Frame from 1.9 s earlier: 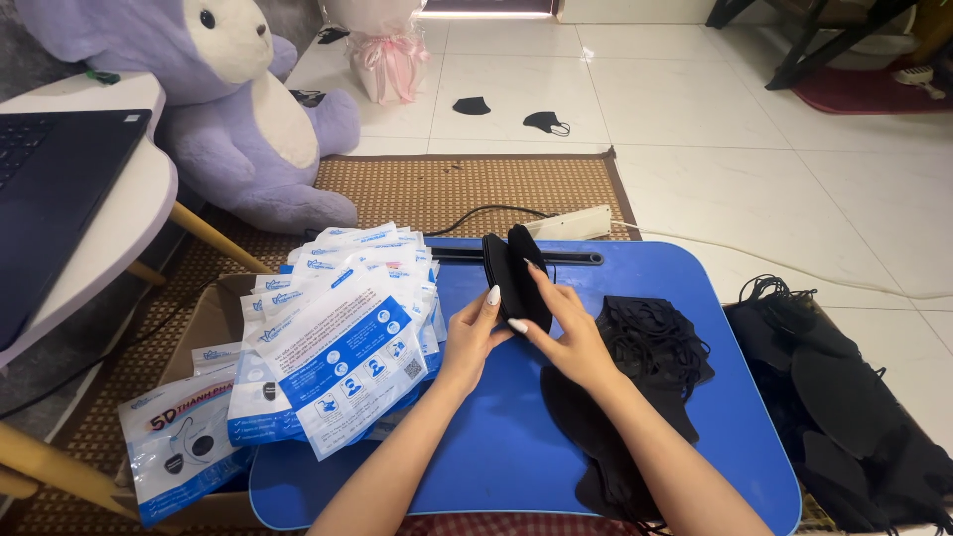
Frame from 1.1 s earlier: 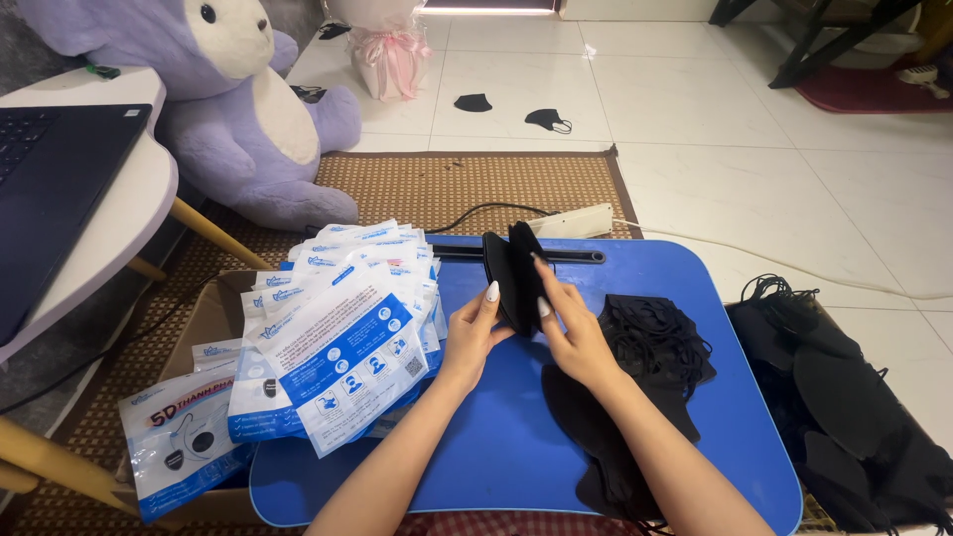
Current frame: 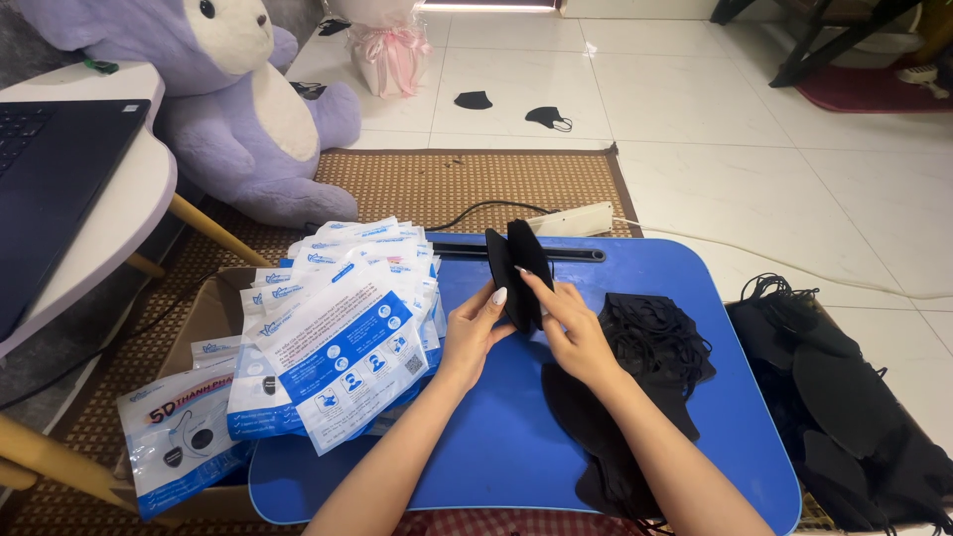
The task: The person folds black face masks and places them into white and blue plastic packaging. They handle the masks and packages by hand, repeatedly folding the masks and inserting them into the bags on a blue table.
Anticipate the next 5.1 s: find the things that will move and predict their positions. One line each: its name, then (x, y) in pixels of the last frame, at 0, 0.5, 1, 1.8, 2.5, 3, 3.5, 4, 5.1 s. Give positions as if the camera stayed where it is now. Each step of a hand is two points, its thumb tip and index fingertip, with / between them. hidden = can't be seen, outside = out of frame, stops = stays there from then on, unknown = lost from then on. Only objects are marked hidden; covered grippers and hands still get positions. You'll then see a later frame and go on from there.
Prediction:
stack of folded black masks: (518, 274) (519, 273) (515, 273) (516, 282) (492, 301) (560, 263) (560, 266) (587, 259) (597, 252)
white and blue plastic mask bag: (344, 357) (344, 357) (344, 357) (344, 357) (344, 357) (356, 352) (356, 370) (441, 288) (512, 286)
left hand: (508, 290)/(505, 270) (507, 287)/(506, 271) (505, 287)/(502, 268) (521, 303)/(512, 273) (483, 286)/(495, 309) (344, 318)/(328, 287) (322, 336)/(319, 326) (404, 311)/(404, 314) (512, 334)/(511, 324)
right hand: (547, 309)/(529, 275) (537, 309)/(534, 265) (533, 309)/(533, 262) (526, 303)/(536, 277) (529, 329)/(517, 281) (566, 276)/(562, 277) (570, 276)/(563, 284) (597, 266)/(587, 274) (607, 261)/(595, 269)

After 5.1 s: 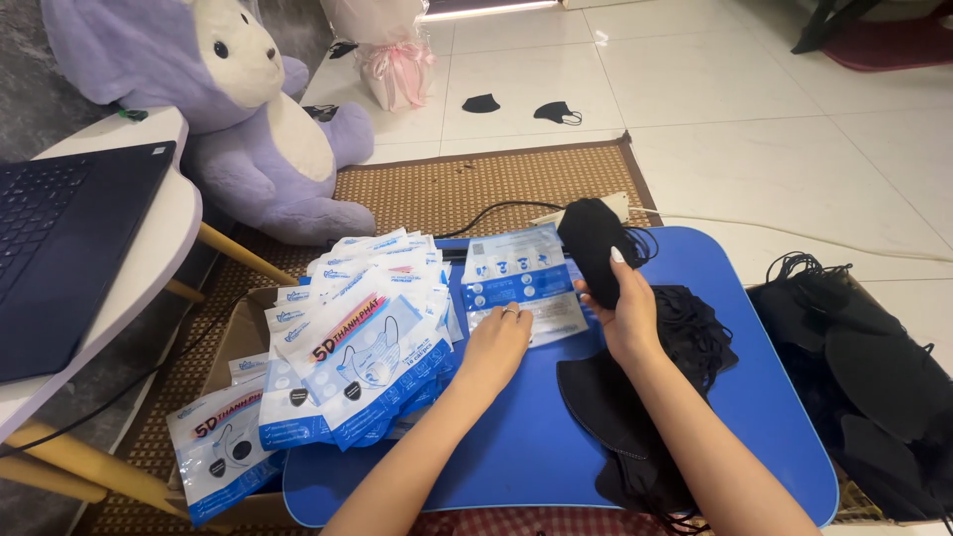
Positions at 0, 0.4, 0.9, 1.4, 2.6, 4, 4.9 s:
stack of folded black masks: (599, 246) (542, 276) (539, 283) (556, 287) (555, 292) hidden hidden
white and blue plastic mask bag: (518, 286) (484, 260) (483, 259) (491, 257) (496, 265) (538, 259) (545, 255)
left hand: (522, 333)/(521, 323) (511, 296)/(513, 294) (488, 277)/(489, 267) (526, 287)/(528, 276) (528, 294)/(534, 274) (477, 264)/(479, 254) (496, 273)/(485, 286)
right hand: (609, 253)/(599, 262) (550, 293)/(547, 283) (550, 307)/(545, 282) (550, 306)/(547, 291) (546, 308)/(547, 302) (563, 295)/(555, 263) (588, 253)/(573, 253)

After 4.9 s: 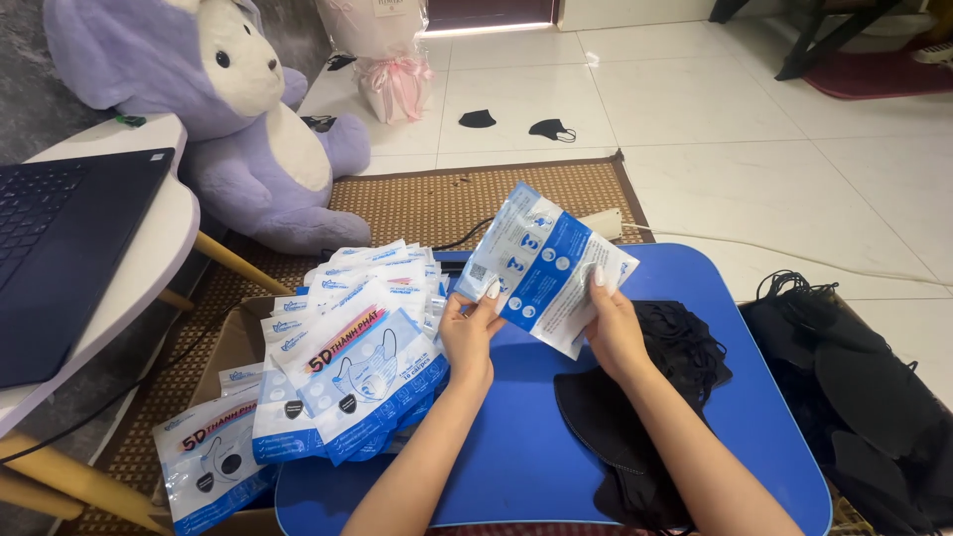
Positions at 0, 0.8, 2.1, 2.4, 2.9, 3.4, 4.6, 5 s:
white and blue plastic mask bag: (545, 270) (541, 286) (531, 289) (243, 265) (238, 410) (255, 406) (235, 433) (235, 433)
large pile of black masks: (643, 375) (643, 375) (643, 375) (643, 375) (643, 375) (643, 375) (585, 331) (597, 325)
left hand: (497, 286)/(486, 299) (513, 308)/(530, 271) (526, 304)/(503, 294) (290, 321)/(258, 310) (262, 434)/(178, 418) (289, 439)/(260, 396) (614, 455)/(617, 421) (573, 409)/(565, 405)
right hand: (588, 268)/(572, 268) (595, 293)/(570, 284) (556, 302)/(557, 302) (584, 288)/(577, 257) (583, 288)/(576, 257) (584, 290)/(576, 263) (599, 296)/(614, 267) (613, 292)/(625, 259)

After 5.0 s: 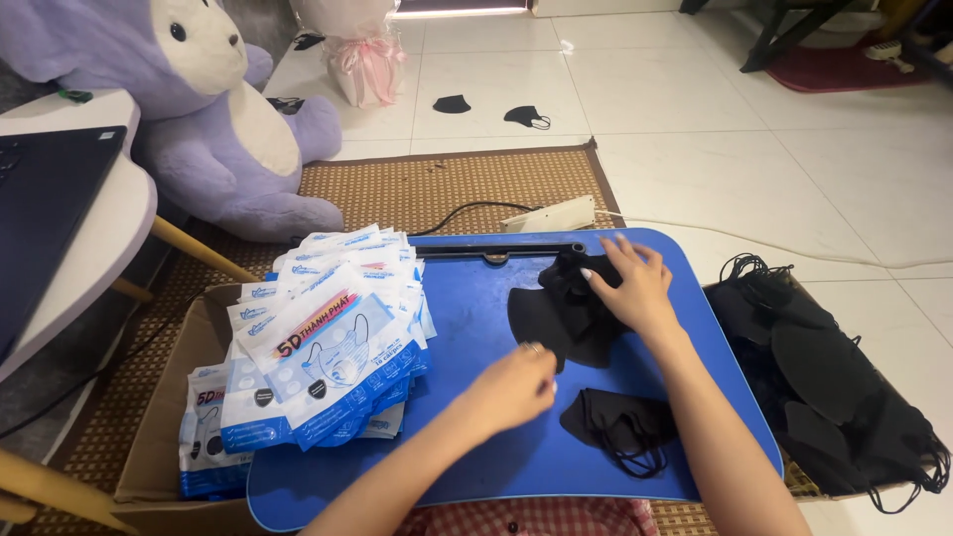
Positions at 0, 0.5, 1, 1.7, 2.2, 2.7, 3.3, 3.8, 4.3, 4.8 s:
small bunch of black masks: (614, 421) (600, 386) (506, 297) (488, 295) (466, 280) (489, 267) (461, 278) (476, 286) (471, 290) (475, 281)
left hand: (552, 387)/(544, 384) (572, 382)/(567, 372) (483, 287)/(486, 288) (470, 287)/(472, 278) (444, 277)/(454, 274) (505, 295)/(496, 266) (445, 280)/(445, 278) (463, 292)/(464, 284) (464, 291)/(461, 284) (469, 286)/(473, 275)
right hand: (590, 274)/(601, 242) (564, 274)/(556, 251) (534, 291)/(525, 281) (501, 347)/(483, 330) (537, 293)/(527, 270) (510, 320)/(511, 275) (595, 262)/(604, 248) (531, 310)/(512, 279) (526, 308)/(508, 281) (506, 322)/(487, 294)

